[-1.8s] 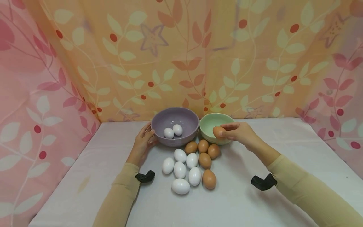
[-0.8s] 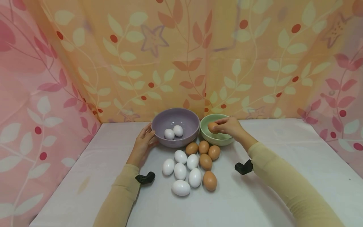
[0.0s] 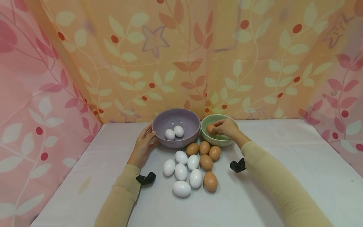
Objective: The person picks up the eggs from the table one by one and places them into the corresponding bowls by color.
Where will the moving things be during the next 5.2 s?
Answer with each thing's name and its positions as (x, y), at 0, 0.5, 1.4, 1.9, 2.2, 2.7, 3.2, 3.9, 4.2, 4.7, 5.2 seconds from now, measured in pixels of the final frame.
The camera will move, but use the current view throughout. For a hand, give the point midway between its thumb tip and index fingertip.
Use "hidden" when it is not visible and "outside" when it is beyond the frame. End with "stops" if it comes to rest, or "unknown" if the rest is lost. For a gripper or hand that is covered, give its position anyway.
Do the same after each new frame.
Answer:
right hand: (212, 128) (211, 130) (210, 131) (212, 127) (216, 128) (218, 140) (219, 151) (215, 166) (214, 171) (212, 176) (211, 178)

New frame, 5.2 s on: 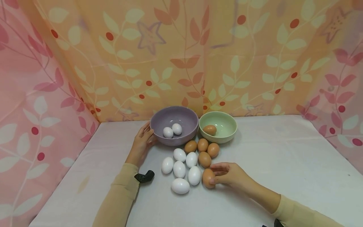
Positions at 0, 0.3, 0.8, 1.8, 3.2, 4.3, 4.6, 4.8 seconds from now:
brown egg: (209, 178) (209, 179) (209, 179) (213, 172) (212, 137) (212, 122) stops
right hand: (209, 175) (209, 177) (209, 178) (213, 168) (213, 133) (213, 119) stops

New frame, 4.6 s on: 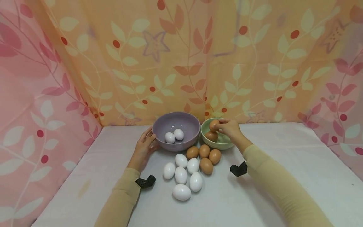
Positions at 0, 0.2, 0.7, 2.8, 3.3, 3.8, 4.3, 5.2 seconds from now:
brown egg: (214, 126) (215, 125) (214, 127) (223, 136) stops
right hand: (215, 123) (216, 122) (215, 125) (212, 129) (208, 145) (205, 161) (201, 172) (198, 179)

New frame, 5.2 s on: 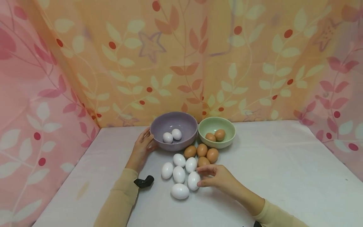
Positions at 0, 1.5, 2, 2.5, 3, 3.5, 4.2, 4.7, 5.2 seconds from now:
white egg: (193, 181) (192, 182) (192, 182) (191, 181) (191, 182) (191, 184) (189, 174) (185, 144) (180, 134)
right hand: (196, 178) (196, 181) (195, 181) (190, 182) (190, 182) (189, 184) (188, 173) (184, 143) (177, 132)

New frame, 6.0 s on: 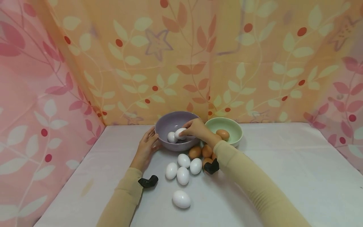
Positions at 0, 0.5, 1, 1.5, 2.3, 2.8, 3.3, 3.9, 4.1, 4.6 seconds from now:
right hand: (179, 132) (178, 135) (178, 137) (177, 138) (177, 132) (182, 143) (187, 163) (185, 181) (184, 186) (181, 195)

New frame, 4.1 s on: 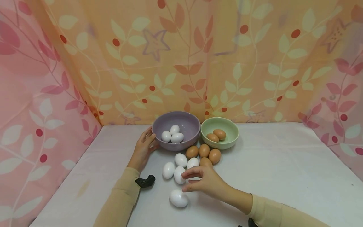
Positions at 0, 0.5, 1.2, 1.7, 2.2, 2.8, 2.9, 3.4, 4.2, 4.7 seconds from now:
white egg: (179, 199) (179, 199) (178, 199) (177, 199) (178, 179) (181, 149) (181, 146) (181, 132) (180, 124) (181, 124)
right hand: (181, 185) (179, 194) (176, 200) (174, 201) (176, 180) (177, 149) (177, 145) (178, 131) (177, 123) (178, 123)

